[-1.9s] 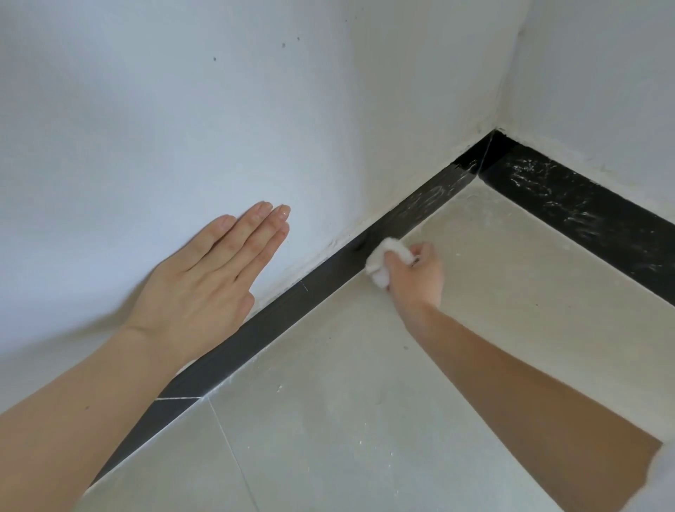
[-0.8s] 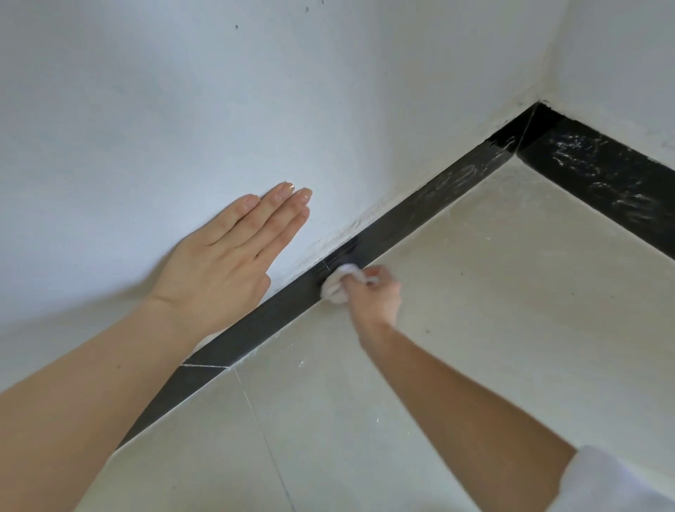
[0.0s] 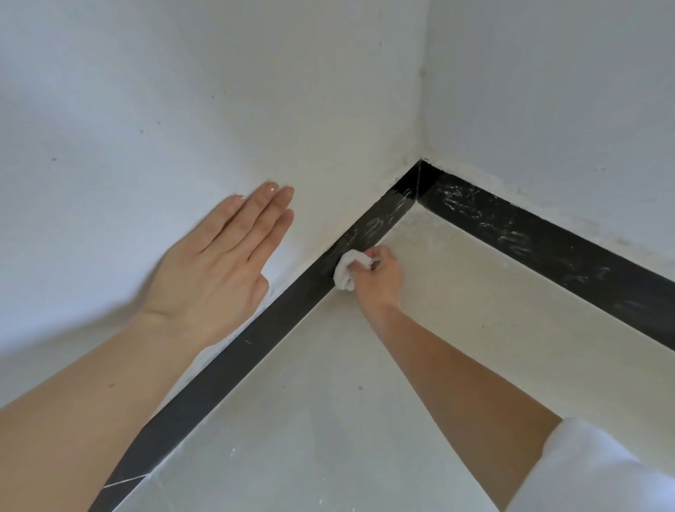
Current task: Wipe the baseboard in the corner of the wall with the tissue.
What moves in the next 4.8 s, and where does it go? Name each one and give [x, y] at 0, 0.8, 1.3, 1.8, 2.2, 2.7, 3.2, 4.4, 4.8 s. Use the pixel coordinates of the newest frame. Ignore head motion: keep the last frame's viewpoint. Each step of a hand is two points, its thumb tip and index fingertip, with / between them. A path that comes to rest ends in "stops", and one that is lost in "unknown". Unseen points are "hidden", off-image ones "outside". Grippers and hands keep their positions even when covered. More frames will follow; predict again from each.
white tissue: [349, 268] [415, 195] [407, 230] [356, 251] [349, 246] [390, 232] [332, 309] [442, 207] [445, 229]
left hand: [267, 257]/[289, 197] [301, 226]/[321, 165] [302, 225]/[321, 170] [303, 223]/[322, 170] [302, 223]/[318, 172] [301, 218]/[317, 174] [301, 224]/[321, 172] [362, 220]/[369, 169] [376, 220]/[377, 162]
right hand: [356, 263]/[360, 257] [425, 197]/[417, 198] [413, 234]/[405, 230] [353, 259]/[346, 252] [344, 258]/[340, 256] [394, 237]/[383, 234] [335, 309]/[329, 321] [458, 206]/[457, 188] [471, 231]/[467, 230]

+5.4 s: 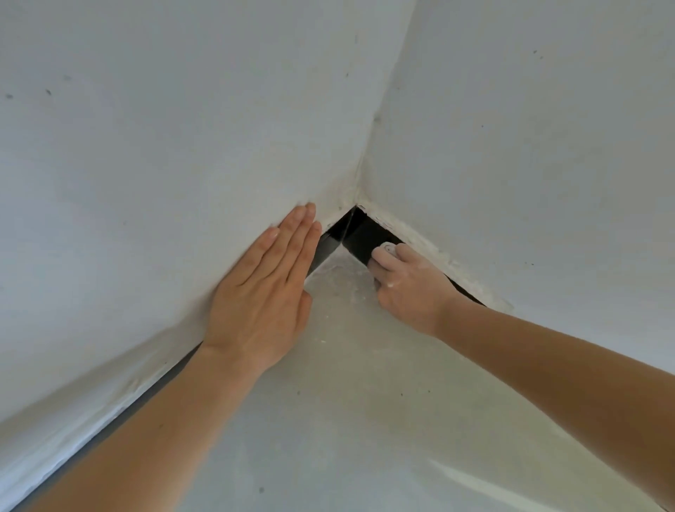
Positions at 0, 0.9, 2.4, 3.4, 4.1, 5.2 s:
white tissue: [388, 249] [402, 267] [450, 288] [496, 358] [435, 282] outside
left hand: [308, 271]/[314, 210] [303, 272]/[311, 210] [293, 288]/[305, 219] [315, 301]/[329, 235] [291, 323]/[304, 256] [504, 418]/[568, 370]
right hand: [400, 277]/[405, 290] [397, 289]/[391, 305] [479, 346]/[465, 352] [470, 392]/[452, 385] [457, 329]/[455, 339] outside

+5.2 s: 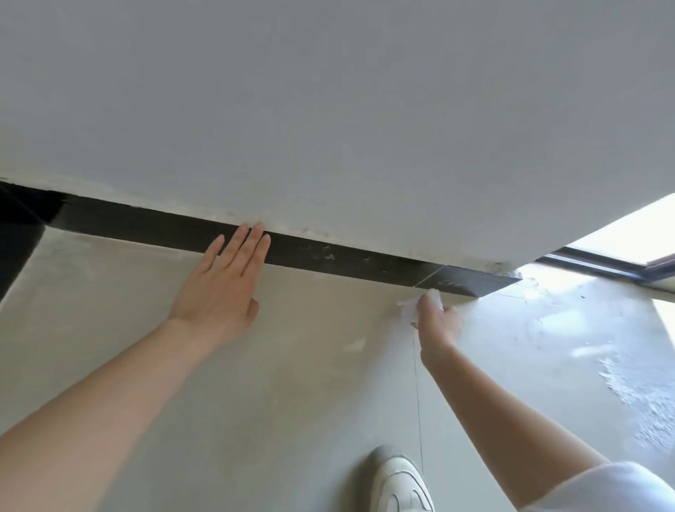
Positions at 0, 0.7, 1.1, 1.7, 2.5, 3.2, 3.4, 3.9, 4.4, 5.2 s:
white tissue: [420, 306] [474, 290] [490, 299] [458, 298] [382, 288] [322, 276] [374, 279] [289, 268] [300, 260] [245, 261]
left hand: [242, 291]/[260, 231] [276, 297]/[291, 238] [271, 301]/[287, 240] [283, 287]/[300, 225] [252, 293]/[262, 223] [225, 283]/[227, 212] [215, 282]/[215, 210] [210, 276]/[216, 205] [184, 273]/[174, 204] [184, 271]/[173, 199]
right hand: [426, 299]/[423, 309] [467, 297]/[464, 294] [489, 303]/[479, 311] [466, 290]/[448, 315] [387, 295]/[385, 306] [324, 283]/[329, 286] [379, 284]/[377, 285] [288, 272]/[290, 267] [298, 259]/[298, 264] [242, 260]/[247, 264]

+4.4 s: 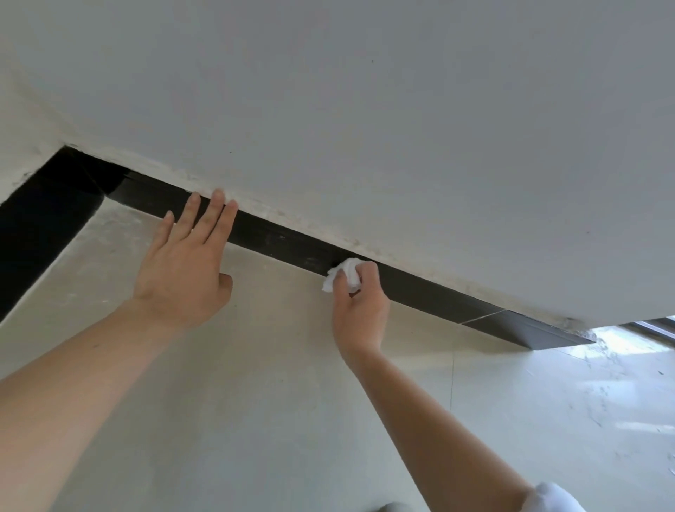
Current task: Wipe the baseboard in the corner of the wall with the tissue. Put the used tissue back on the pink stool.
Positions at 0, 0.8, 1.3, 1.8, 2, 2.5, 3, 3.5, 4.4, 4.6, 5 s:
white tissue: [345, 274] [287, 265] [250, 248] [240, 248] [263, 276] [255, 241] [400, 307] [273, 288] hidden hidden hidden
left hand: [224, 268]/[227, 195] [225, 266]/[227, 190] [192, 254]/[229, 185] [159, 252]/[182, 178] [161, 253]/[180, 179] [163, 250]/[180, 176] [198, 266]/[201, 193] [151, 276]/[165, 240] unknown
right hand: [342, 273]/[342, 279] [283, 263]/[288, 268] [251, 261]/[248, 248] [268, 273]/[254, 252] [257, 303]/[250, 292] [256, 272]/[242, 261] [414, 325]/[399, 306] [282, 284]/[286, 284] unknown

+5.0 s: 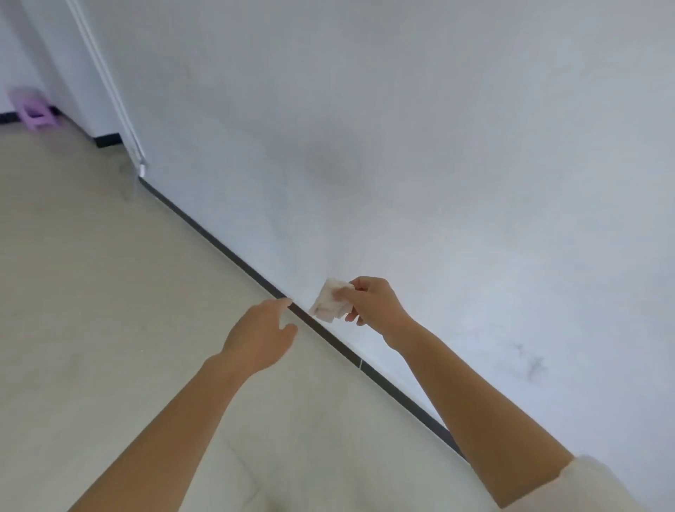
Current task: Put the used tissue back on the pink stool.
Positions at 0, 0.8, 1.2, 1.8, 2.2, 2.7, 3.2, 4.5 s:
white tissue: [331, 300] outside outside outside outside outside outside outside
left hand: [292, 319]/[290, 291] outside outside outside outside outside outside outside
right hand: [338, 294]/[344, 301] outside outside outside outside outside outside outside

